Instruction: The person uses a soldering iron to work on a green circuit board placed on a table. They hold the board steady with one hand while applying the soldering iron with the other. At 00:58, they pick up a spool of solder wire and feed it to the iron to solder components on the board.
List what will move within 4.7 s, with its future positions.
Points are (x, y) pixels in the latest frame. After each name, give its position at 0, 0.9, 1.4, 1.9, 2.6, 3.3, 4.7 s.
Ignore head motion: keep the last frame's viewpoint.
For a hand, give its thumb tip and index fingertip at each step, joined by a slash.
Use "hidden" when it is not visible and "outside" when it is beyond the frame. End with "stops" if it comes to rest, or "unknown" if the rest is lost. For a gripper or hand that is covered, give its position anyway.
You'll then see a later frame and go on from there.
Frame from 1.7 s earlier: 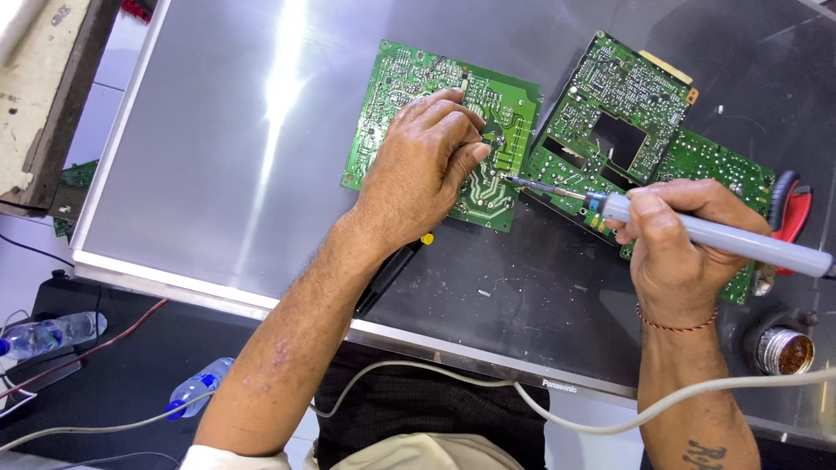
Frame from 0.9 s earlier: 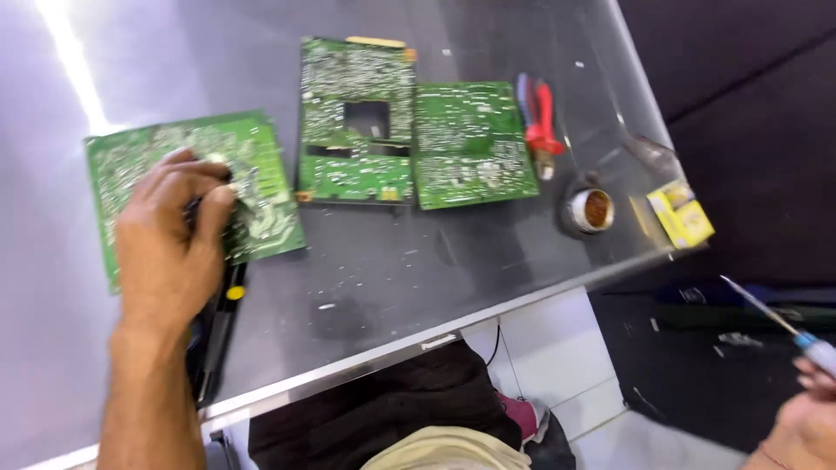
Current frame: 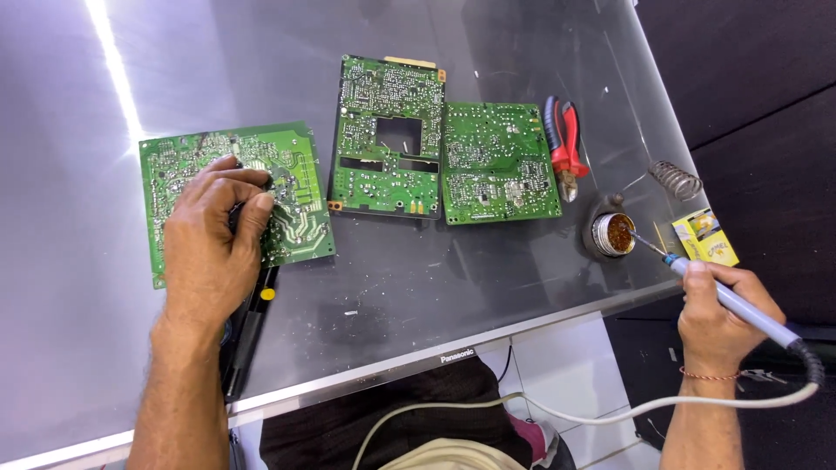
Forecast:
blue-grey soldering iron: (721, 294) (458, 179) (435, 164) (443, 169) (435, 166) (429, 203) (433, 196)
right hand: (700, 258)/(698, 267) (423, 169)/(428, 177) (401, 156)/(401, 163) (411, 160)/(410, 166) (403, 158)/(403, 167) (390, 191)/(396, 194) (398, 185)/(401, 189)

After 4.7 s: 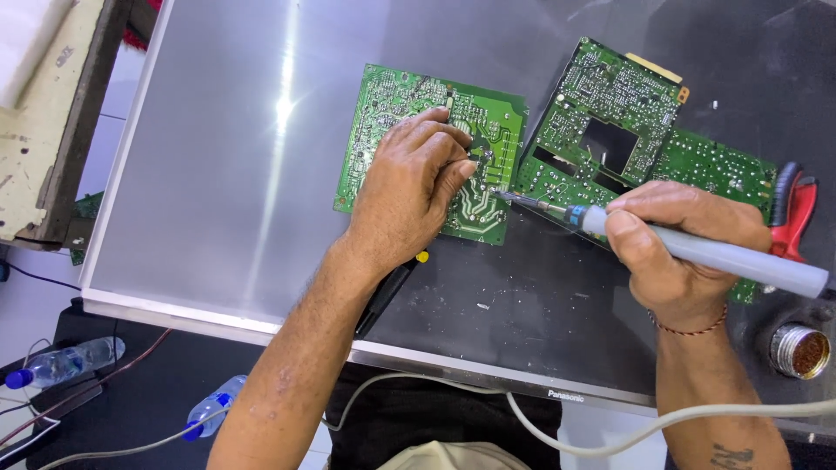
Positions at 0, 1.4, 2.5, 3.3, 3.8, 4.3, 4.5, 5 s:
left hand: (475, 165)/(463, 170) (484, 178)/(475, 169) (486, 182)/(475, 171) (486, 181)/(476, 168) (487, 183)/(477, 170) (488, 184)/(477, 170) (487, 183)/(477, 170) (484, 178)/(472, 170)

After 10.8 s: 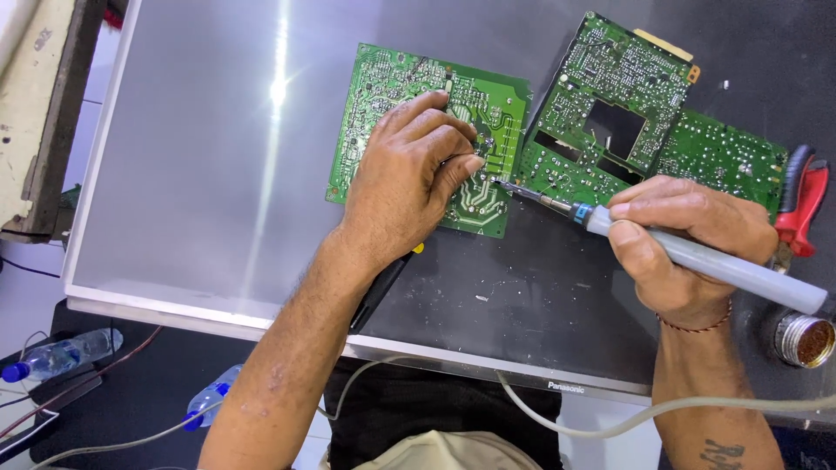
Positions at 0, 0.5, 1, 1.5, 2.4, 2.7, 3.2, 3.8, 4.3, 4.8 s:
blue-grey soldering iron: (664, 244) (670, 227) (668, 233) (667, 233) (668, 233) (667, 232) (668, 227) (668, 237) (663, 244) (668, 245)
right hand: (620, 215)/(625, 213) (637, 199)/(634, 203) (635, 206)/(634, 206) (633, 205)/(632, 208) (638, 207)/(634, 207) (633, 205)/(631, 205) (639, 201)/(635, 206) (632, 210)/(631, 204) (612, 224)/(615, 217) (612, 226)/(617, 218)

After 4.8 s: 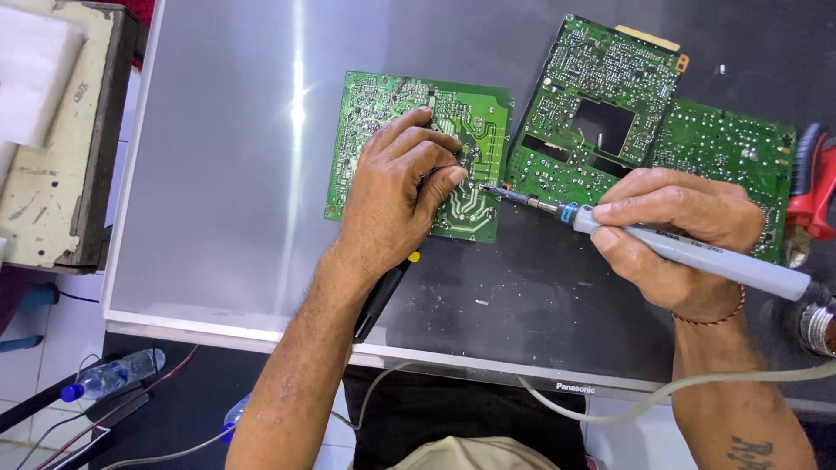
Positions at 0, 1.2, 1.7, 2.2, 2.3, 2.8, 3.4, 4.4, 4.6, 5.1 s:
blue-grey soldering iron: (648, 240) (665, 215) (661, 204) (666, 192) (661, 193) (655, 192) (653, 218) (654, 204) stops
left hand: (467, 174)/(457, 166) (462, 169)/(454, 169) (457, 138)/(434, 152) (462, 131)/(443, 141) stops
right hand: (593, 225)/(597, 217) (624, 195)/(620, 194) (618, 181)/(616, 188) (625, 172)/(626, 185) (621, 173)/(624, 185) (615, 173)/(620, 186) (606, 204)/(605, 196) (614, 188)/(614, 187) stops

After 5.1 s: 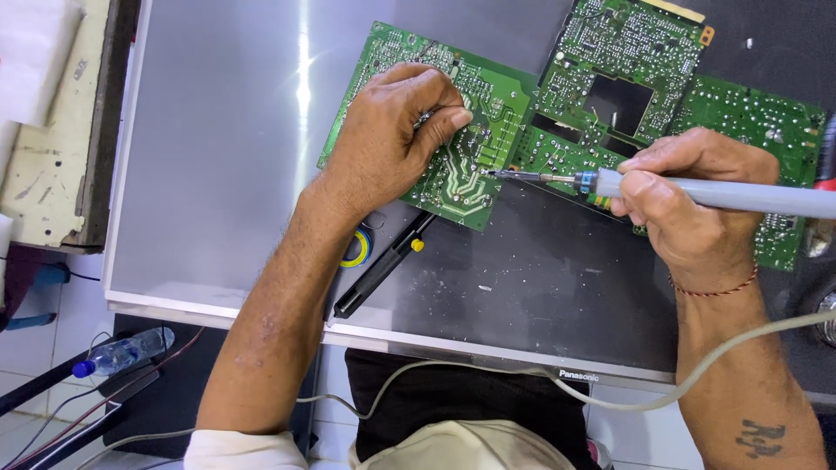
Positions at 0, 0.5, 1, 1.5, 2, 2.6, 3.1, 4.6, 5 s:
blue-grey soldering iron: (673, 191) (670, 201) (666, 201) (668, 200) (669, 198) (662, 218) (661, 218) (657, 225) (635, 261)
right hand: (629, 174)/(631, 173) (627, 183)/(632, 178) (625, 181)/(632, 177) (630, 182)/(634, 177) (630, 179)/(632, 177) (618, 197)/(623, 188) (617, 198)/(622, 192) (614, 202)/(620, 198) (577, 245)/(586, 227)

